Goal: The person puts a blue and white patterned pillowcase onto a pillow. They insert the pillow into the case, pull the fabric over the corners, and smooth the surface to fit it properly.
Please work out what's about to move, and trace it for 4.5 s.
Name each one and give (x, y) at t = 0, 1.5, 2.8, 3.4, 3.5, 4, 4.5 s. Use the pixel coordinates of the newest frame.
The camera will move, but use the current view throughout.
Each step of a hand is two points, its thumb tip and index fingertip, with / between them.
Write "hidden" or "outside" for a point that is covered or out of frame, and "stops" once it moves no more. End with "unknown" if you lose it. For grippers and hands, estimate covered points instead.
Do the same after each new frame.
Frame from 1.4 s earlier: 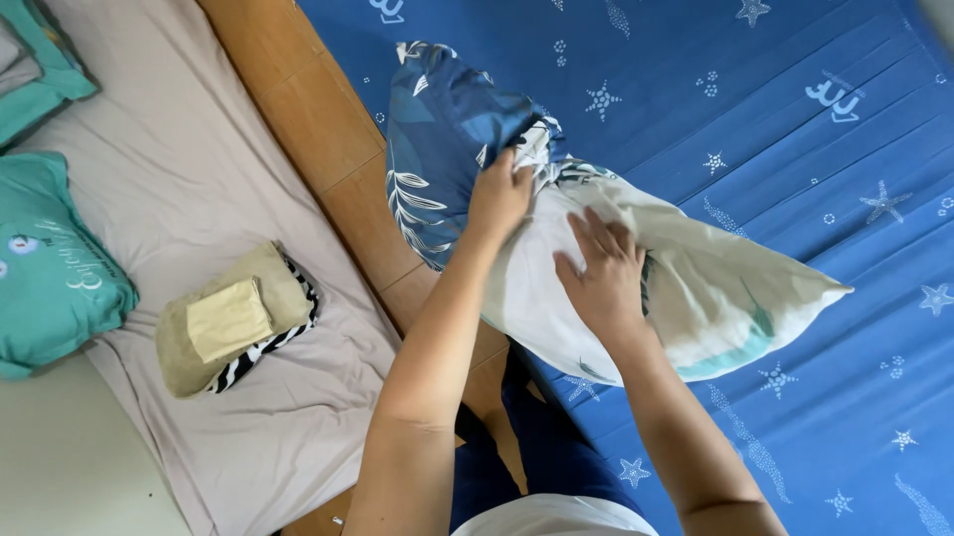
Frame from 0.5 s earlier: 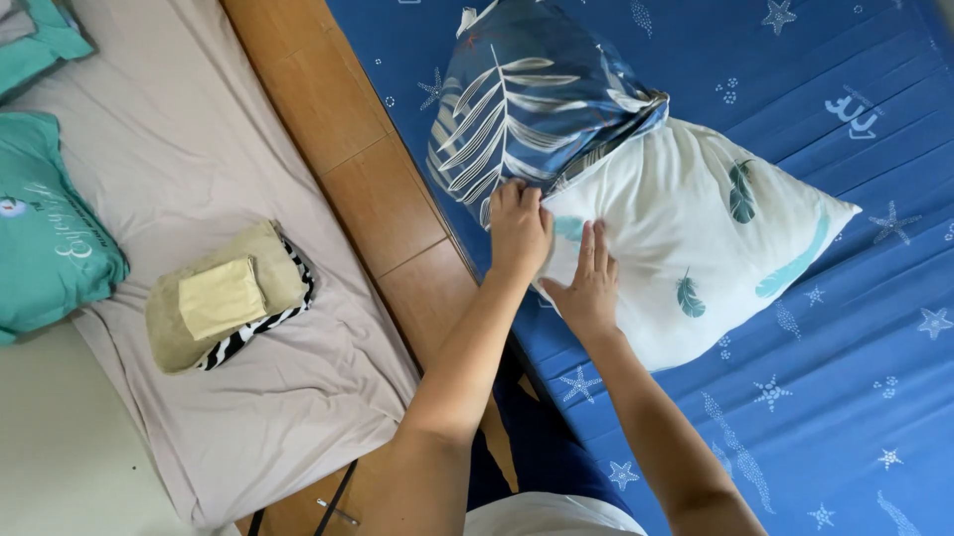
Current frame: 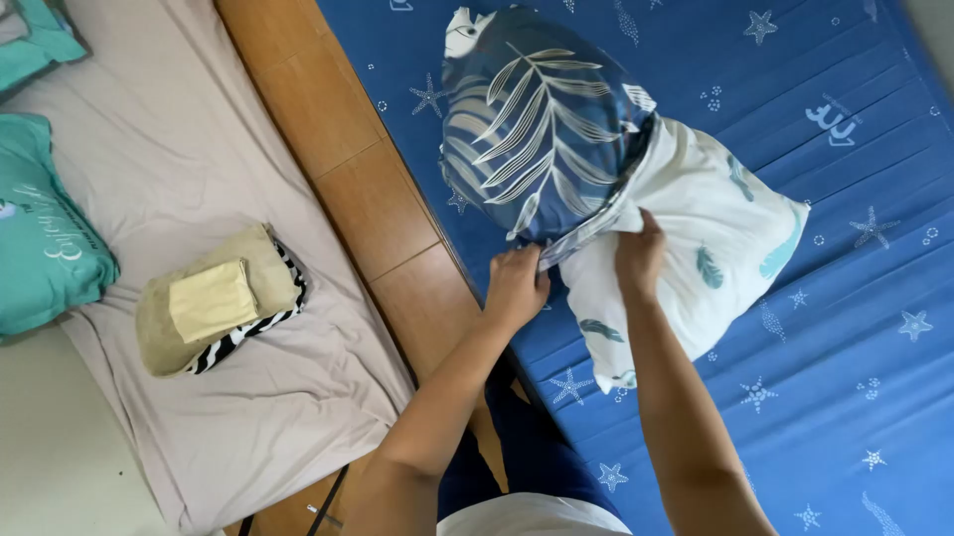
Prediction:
white pillow with teal feather print: (693, 246) (666, 310) (671, 262) (710, 242) (703, 232) (705, 194) (710, 213)
blue and white leaf-patterned pillowcase: (540, 131) (507, 159) (521, 155) (529, 117) (522, 108) (532, 99) (542, 118)
left hand: (548, 274)/(545, 244) (632, 232)/(633, 220) (447, 52)/(444, 52) (560, 45)/(562, 32) (550, 105)/(549, 84) (594, 87)/(596, 85) (557, 226)/(528, 238)
right hand: (623, 222)/(626, 207) (699, 209)/(724, 177) (626, 185)/(614, 177) (645, 182)/(651, 173) (639, 179)/(653, 166) (537, 208)/(559, 207) (611, 238)/(611, 233)

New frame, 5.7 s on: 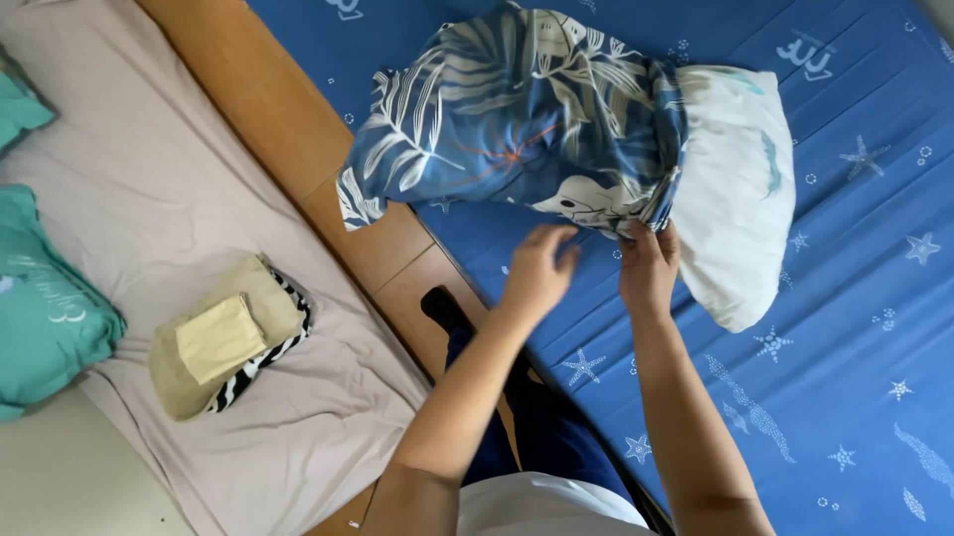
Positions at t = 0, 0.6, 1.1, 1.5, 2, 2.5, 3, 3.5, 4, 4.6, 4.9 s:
white pillow with teal feather print: (727, 186) (694, 186) (581, 306) (506, 453) outside (593, 433) (555, 454) (564, 440) (547, 442) (535, 399) (601, 373)
blue and white leaf-patterned pillowcase: (522, 127) (504, 125) (449, 163) (352, 289) (517, 344) (460, 273) (452, 278) (482, 269) (439, 278) (429, 294) (482, 227)
left hand: (571, 242)/(566, 222) (552, 217)/(541, 202) (496, 264)/(480, 244) (495, 428)/(514, 411) outside (537, 394)/(535, 367) (508, 417)/(508, 402) (505, 436)/(511, 422) (536, 375)/(535, 350) (524, 374)/(535, 351) (530, 352)/(539, 328)
right hand: (637, 225)/(641, 213) (627, 274)/(663, 217) (619, 309)/(633, 259) (560, 385)/(565, 352) (608, 440)/(575, 409) (535, 392)/(539, 376) (564, 352)/(544, 354) (643, 319)/(598, 308) (582, 351)/(584, 348) (568, 369)/(594, 336) (669, 339)/(695, 331)

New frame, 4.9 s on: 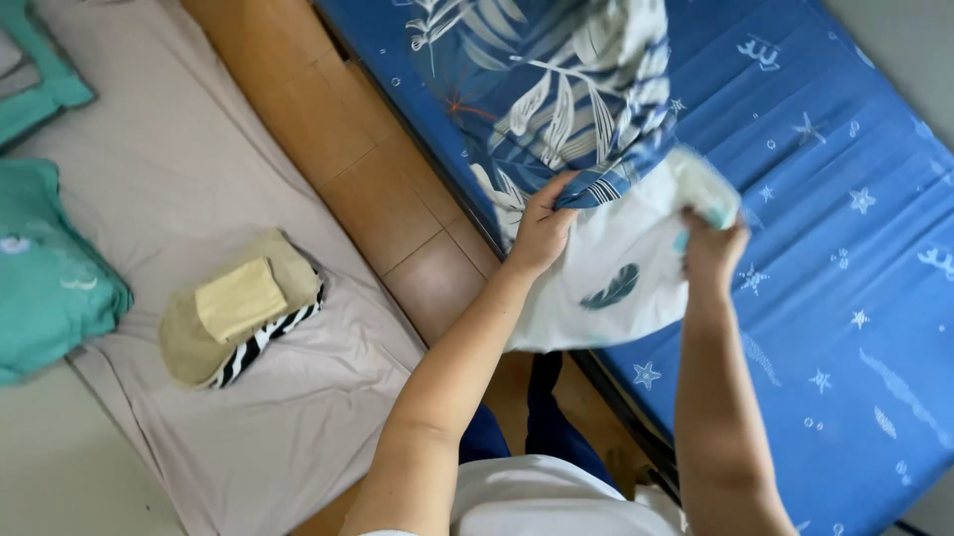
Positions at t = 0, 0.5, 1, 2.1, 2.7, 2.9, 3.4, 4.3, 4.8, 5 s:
white pillow with teal feather print: (626, 253) (649, 199) (668, 178) (673, 217) (717, 193) (697, 193) (666, 202) (717, 184) (754, 151) (707, 176)
blue and white leaf-patterned pillowcase: (552, 89) (571, 87) (580, 80) (623, 74) (612, 96) (614, 82) (621, 61) (650, 65) (680, 55) (698, 34)
left hand: (582, 200)/(590, 178) (581, 180)/(578, 154) (618, 149)/(616, 129) (668, 160)/(666, 150) (690, 192)/(672, 158) (670, 173)/(656, 147) (672, 145)/(679, 117) (669, 181)/(666, 154) (721, 149)/(717, 146) (735, 134)/(740, 114)
right hand: (683, 210)/(702, 205) (632, 225)/(661, 208) (645, 228)/(669, 201) (679, 183)/(690, 160) (670, 190)/(678, 162) (719, 213)/(731, 192) (653, 211)/(668, 194) (765, 169)/(787, 152) (700, 184)/(722, 160) (715, 173)/(722, 157)

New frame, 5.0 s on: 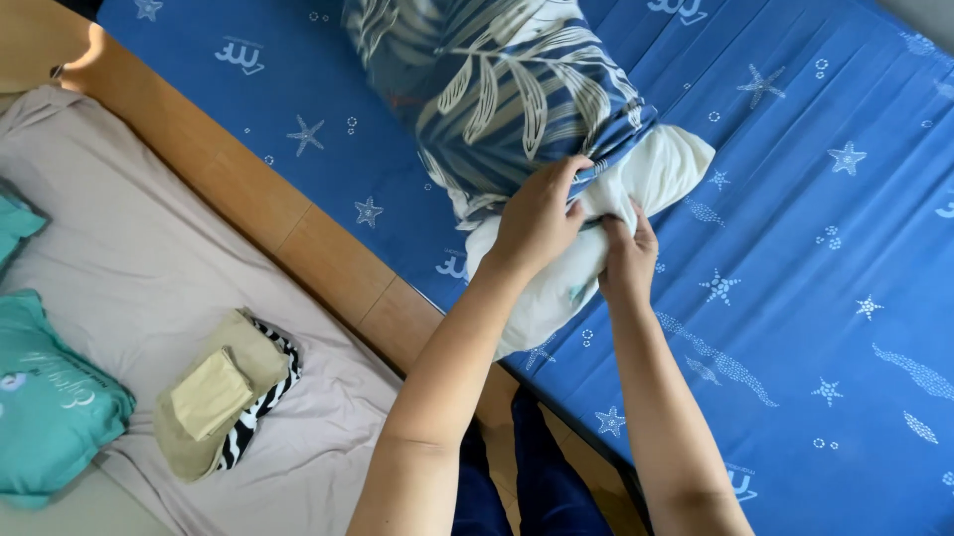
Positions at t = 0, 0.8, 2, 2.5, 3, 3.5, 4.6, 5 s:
white pillow with teal feather print: (596, 223) (570, 259) (535, 266) (402, 346) (325, 457) outside outside outside
blue and white leaf-patterned pillowcase: (499, 89) (487, 127) (448, 140) (331, 176) (101, 413) outside outside outside
left hand: (585, 196)/(584, 172) (548, 236)/(551, 224) (437, 258)/(431, 231) (343, 263)/(353, 250) (249, 386)/(257, 364) outside outside outside
right hand: (603, 220)/(610, 196) (555, 268)/(565, 246) (519, 299)/(526, 280) (440, 355)/(455, 325) (298, 528)/(278, 460) outside outside outside

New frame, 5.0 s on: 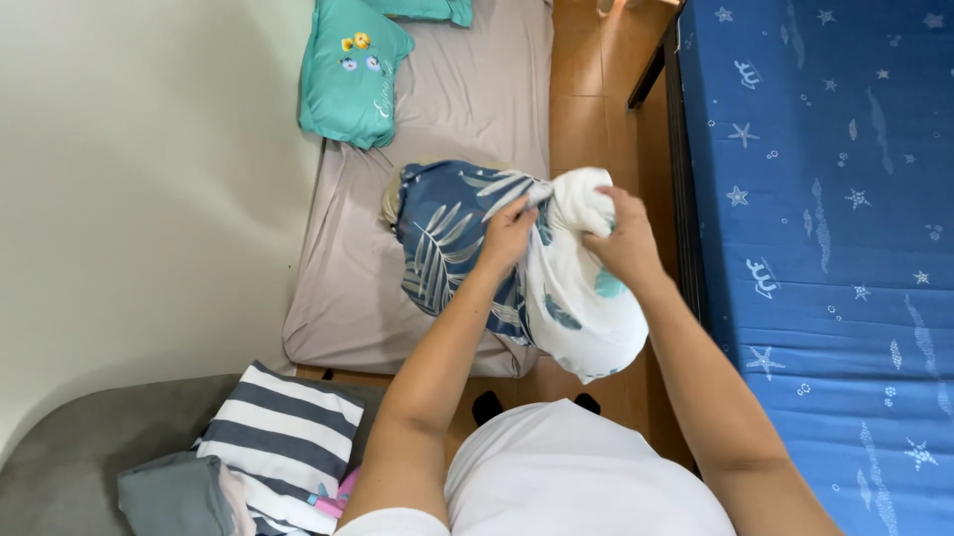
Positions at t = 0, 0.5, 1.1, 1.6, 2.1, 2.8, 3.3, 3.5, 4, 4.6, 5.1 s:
white pillow with teal feather print: (581, 283) (581, 267) (573, 206) (587, 154) (616, 184) (606, 164) (586, 157) (565, 156) (498, 182) (480, 182) (485, 171)
blue and white leaf-patterned pillowcase: (455, 238) (490, 260) (429, 202) (434, 124) (529, 147) (524, 105) (501, 85) (476, 84) (470, 101) (483, 110) (476, 99)
left hand: (532, 207)/(538, 195) (524, 195)/(519, 204) (535, 158)/(542, 157) (573, 126)/(567, 103) (578, 106)/(582, 102) (555, 100)/(554, 85) (543, 96)/(542, 81) (512, 102)/(511, 86) (437, 150)/(411, 126) (506, 205)/(507, 187) (507, 145)/(493, 120)
right hand: (584, 231)/(604, 188) (574, 233)/(575, 224) (549, 220)/(543, 188) (546, 130)/(539, 122) (589, 127)/(598, 106) (631, 128)/(624, 128) (613, 98)/(613, 96) (596, 87)/(599, 75) (517, 97)/(523, 86) (508, 128)/(511, 132) (507, 117)/(511, 104)

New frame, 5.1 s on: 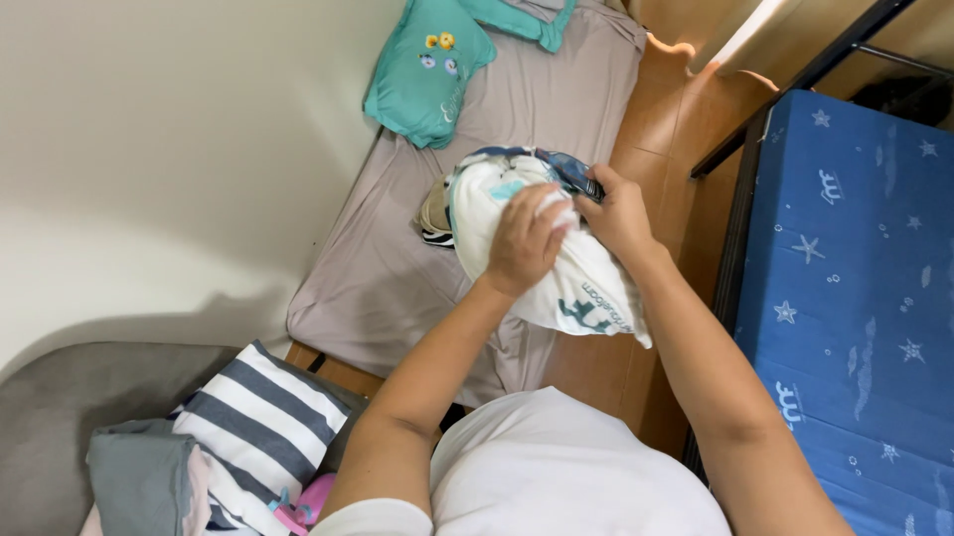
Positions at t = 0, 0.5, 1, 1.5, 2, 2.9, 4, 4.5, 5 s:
white pillow with teal feather print: (544, 246) (541, 243) (537, 251) (520, 222) (535, 247) (527, 258) (523, 270) (553, 248) (609, 268)
blue and white leaf-patterned pillowcase: (555, 167) (534, 145) (524, 153) (524, 125) (552, 184) (633, 200) (538, 188) (633, 223) (717, 222)
left hand: (577, 234)/(570, 207) (538, 201)/(549, 181) (545, 196)/(556, 183) (518, 140)/(508, 124) (486, 185)/(476, 175) (583, 250)/(589, 204) (480, 194)/(461, 166) (574, 266)/(570, 218) (614, 264)/(636, 238)
right hand: (581, 194)/(588, 182) (571, 166)/(572, 147) (557, 161)/(567, 149) (569, 175)/(570, 154) (619, 212)/(620, 200) (596, 202)/(594, 178) (591, 217)/(587, 209) (632, 199)/(631, 181) (663, 234)/(663, 215)

